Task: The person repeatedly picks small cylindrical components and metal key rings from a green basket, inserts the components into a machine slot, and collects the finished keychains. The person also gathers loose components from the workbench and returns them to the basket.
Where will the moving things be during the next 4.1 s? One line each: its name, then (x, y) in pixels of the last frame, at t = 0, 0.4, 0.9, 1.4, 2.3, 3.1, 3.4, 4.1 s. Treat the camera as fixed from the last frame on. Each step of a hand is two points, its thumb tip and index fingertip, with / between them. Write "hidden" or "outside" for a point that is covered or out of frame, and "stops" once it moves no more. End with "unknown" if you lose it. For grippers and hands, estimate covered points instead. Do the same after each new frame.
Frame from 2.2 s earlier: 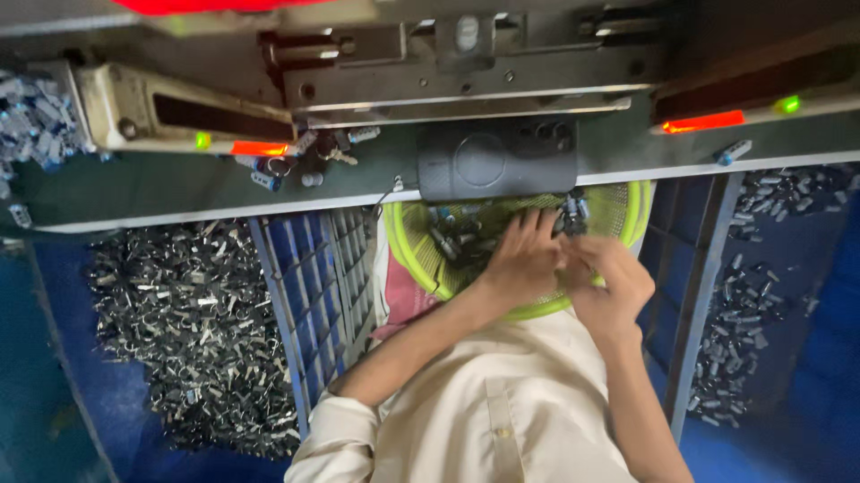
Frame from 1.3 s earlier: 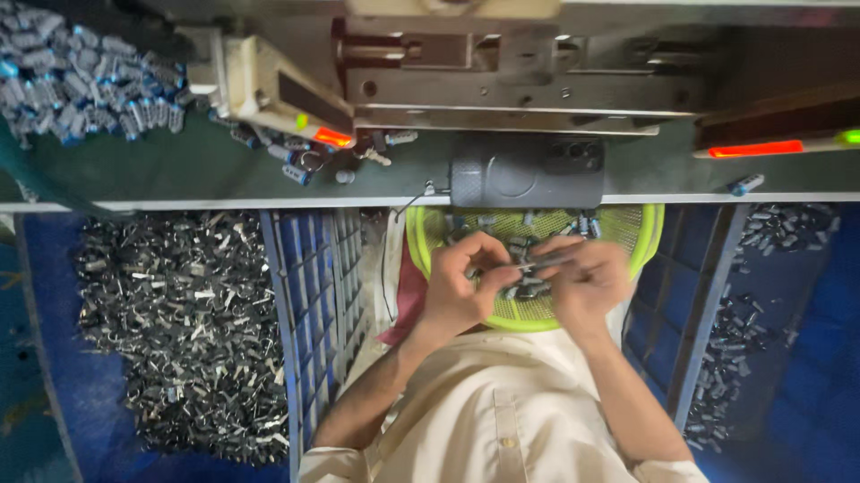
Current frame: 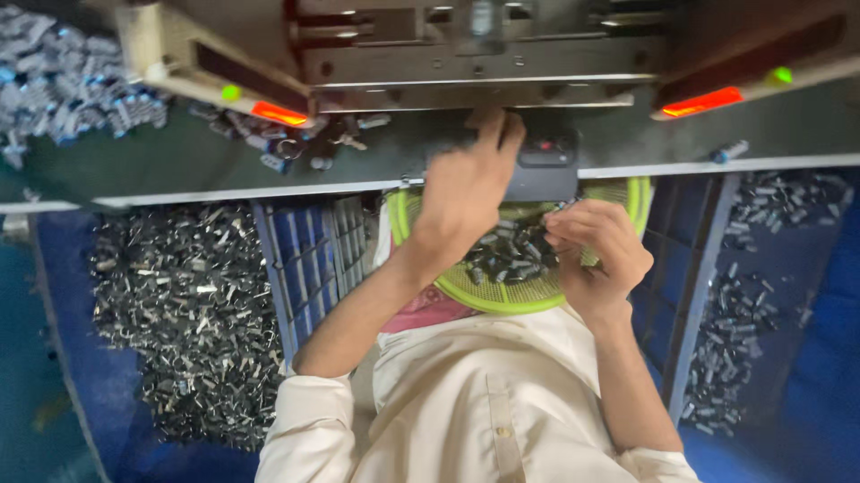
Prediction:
smartphone in dark case: (508, 164) (526, 243) (453, 248) (500, 219) (496, 150) stops
grey lock cylinder with blue cap: hidden hidden hidden hidden hidden (491, 246) (505, 243) (482, 19)
left hand: (479, 195)/(506, 123) (514, 309)/(509, 200) (442, 306)/(491, 222) (487, 278)/(475, 181) (453, 231)/(453, 213) (475, 258)/(465, 242) (454, 283)/(458, 265) (568, 175)/(580, 154)
right hand: (569, 234)/(561, 223) (603, 253)/(611, 250) (555, 258)/(556, 255) (542, 270)/(555, 229) (504, 258)/(523, 221) (507, 249)/(511, 240) (513, 233)/(528, 230) (532, 51)/(501, 29)

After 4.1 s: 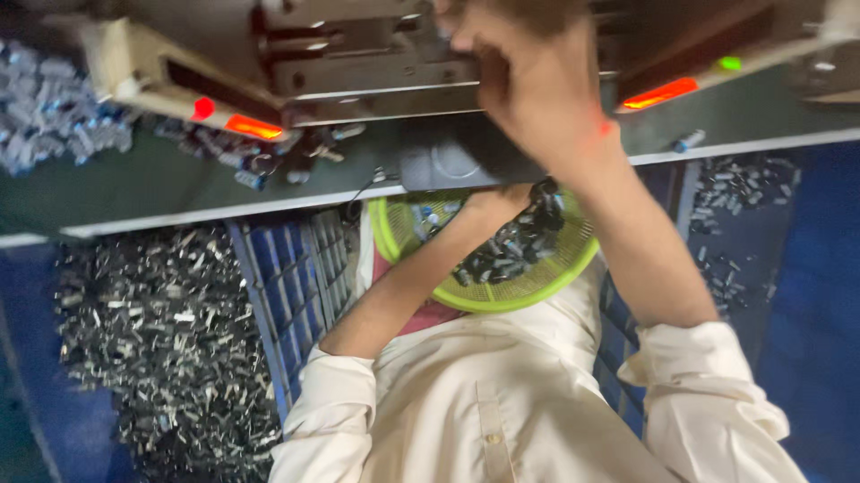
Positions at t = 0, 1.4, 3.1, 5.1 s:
left hand: (540, 174)/(549, 153) (423, 261)/(447, 263) (463, 250)/(461, 242) (437, 288)/(446, 292)
right hand: (496, 55)/(465, 35) (473, 34)/(468, 23) (507, 97)/(466, 53) (486, 62)/(464, 49)

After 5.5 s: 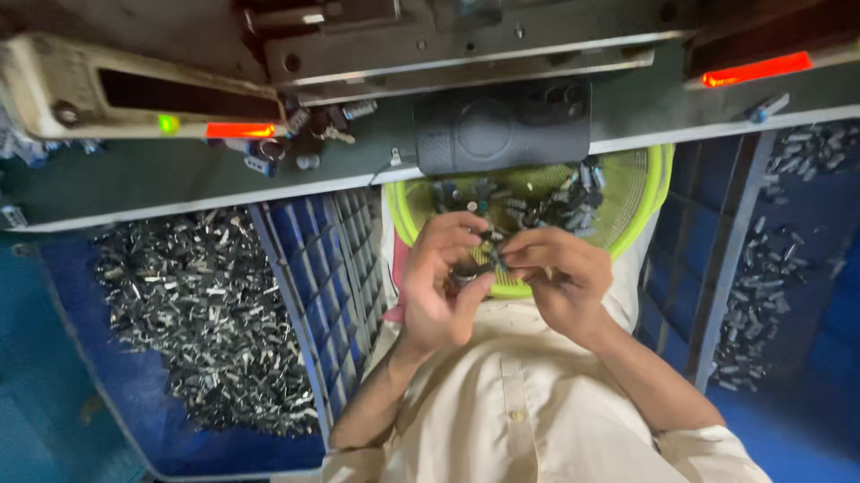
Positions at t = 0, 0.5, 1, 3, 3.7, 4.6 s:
grey lock cylinder with blue cap: (500, 255) (536, 232) hidden hidden hidden hidden
left hand: (480, 272)/(473, 250) (399, 366)/(410, 348) (518, 233)/(513, 210) (443, 266)/(456, 269) (492, 262)/(498, 253) (557, 218)/(540, 207)
right hand: (518, 255)/(514, 246) (540, 231)/(555, 216) (495, 2)/(470, 7) (536, 48)/(523, 51) (526, 253)/(538, 234) unknown

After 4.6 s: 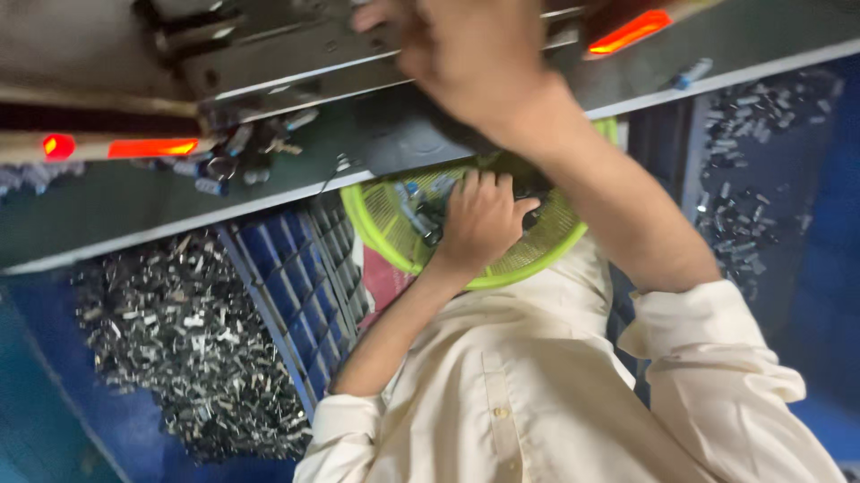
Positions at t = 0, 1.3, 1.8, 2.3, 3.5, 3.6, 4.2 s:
grey lock cylinder with blue cap: hidden (489, 236) outside outside hidden hidden hidden
grey lock cylinder with blue cap: hidden hidden hidden (469, 220) outside outside (364, 14)
left hand: (523, 206)/(505, 197) (475, 249)/(465, 239) (393, 248)/(413, 242) (434, 236)/(421, 222) (539, 173)/(549, 143) (562, 164)/(578, 119) (499, 240)/(494, 227)

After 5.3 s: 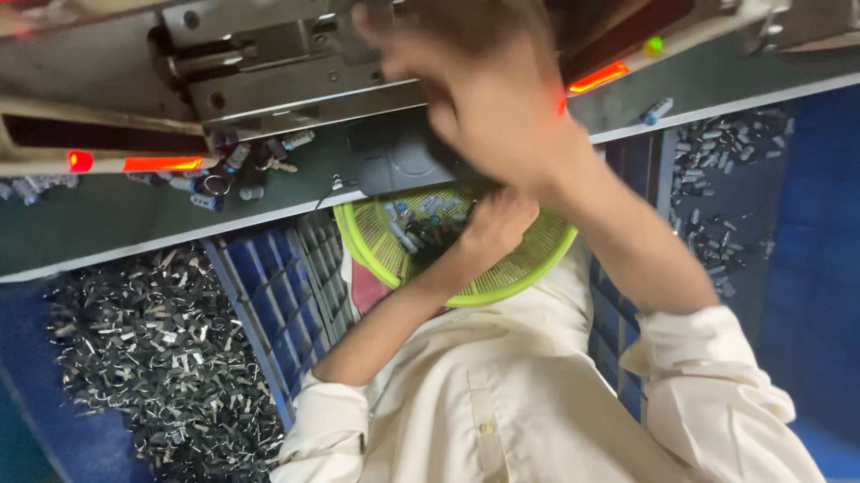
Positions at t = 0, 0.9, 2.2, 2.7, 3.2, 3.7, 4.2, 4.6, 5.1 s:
grey lock cylinder with blue cap: hidden (485, 241) (386, 26) hidden hidden hidden hidden hidden hidden
grey lock cylinder with blue cap: hidden hidden (485, 243) (520, 162) (408, 22) (375, 29) hidden hidden hidden
grey lock cylinder with blue cap: hidden hidden hidden hidden hidden (496, 259) (490, 252) (510, 191) outside
black-headed key: hidden hidden (442, 248) (148, 406) hidden hidden hidden hidden hidden
left hand: (526, 198)/(534, 184) (464, 257)/(458, 241) (459, 254)/(449, 239) (371, 310)/(382, 288) (484, 242)/(488, 235) (478, 259)/(483, 235) (460, 270)/(461, 262) (426, 275)/(428, 264) (442, 273)/(445, 273)
right hand: (434, 68)/(393, 51) (485, 248)/(516, 232) (487, 247)/(503, 233) (466, 163)/(488, 145) (431, 28)/(398, 25) (496, 260)/(501, 239) (485, 262)/(494, 242) (515, 182)/(555, 176) outside

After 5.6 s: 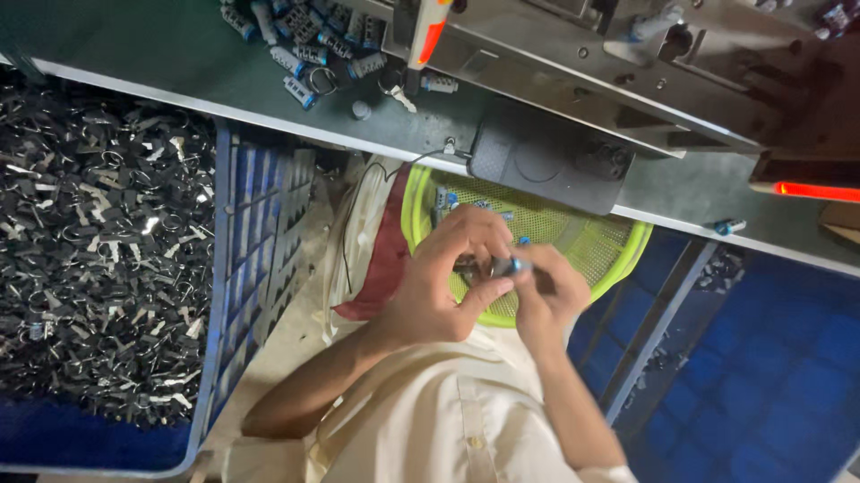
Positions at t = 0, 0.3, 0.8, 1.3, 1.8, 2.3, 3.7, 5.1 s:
grey lock cylinder with blue cap: (515, 266) (554, 271) (625, 236) (627, 151) (629, 35) (629, 35) hidden hidden
black-headed key: (494, 268) (525, 277) (160, 292) hidden hidden hidden hidden hidden
left hand: (497, 280)/(490, 261) (525, 284)/(527, 271) (337, 272)/(357, 245) (471, 269)/(475, 250) (458, 267)/(465, 262) (492, 275)/(495, 258) outside outside
right hand: (509, 260)/(512, 249) (545, 279)/(566, 264) (618, 214)/(666, 229) (676, 22)/(696, 21) (494, 289)/(503, 264) (489, 282)/(496, 277) (451, 57)/(458, 8) (415, 214)/(400, 176)

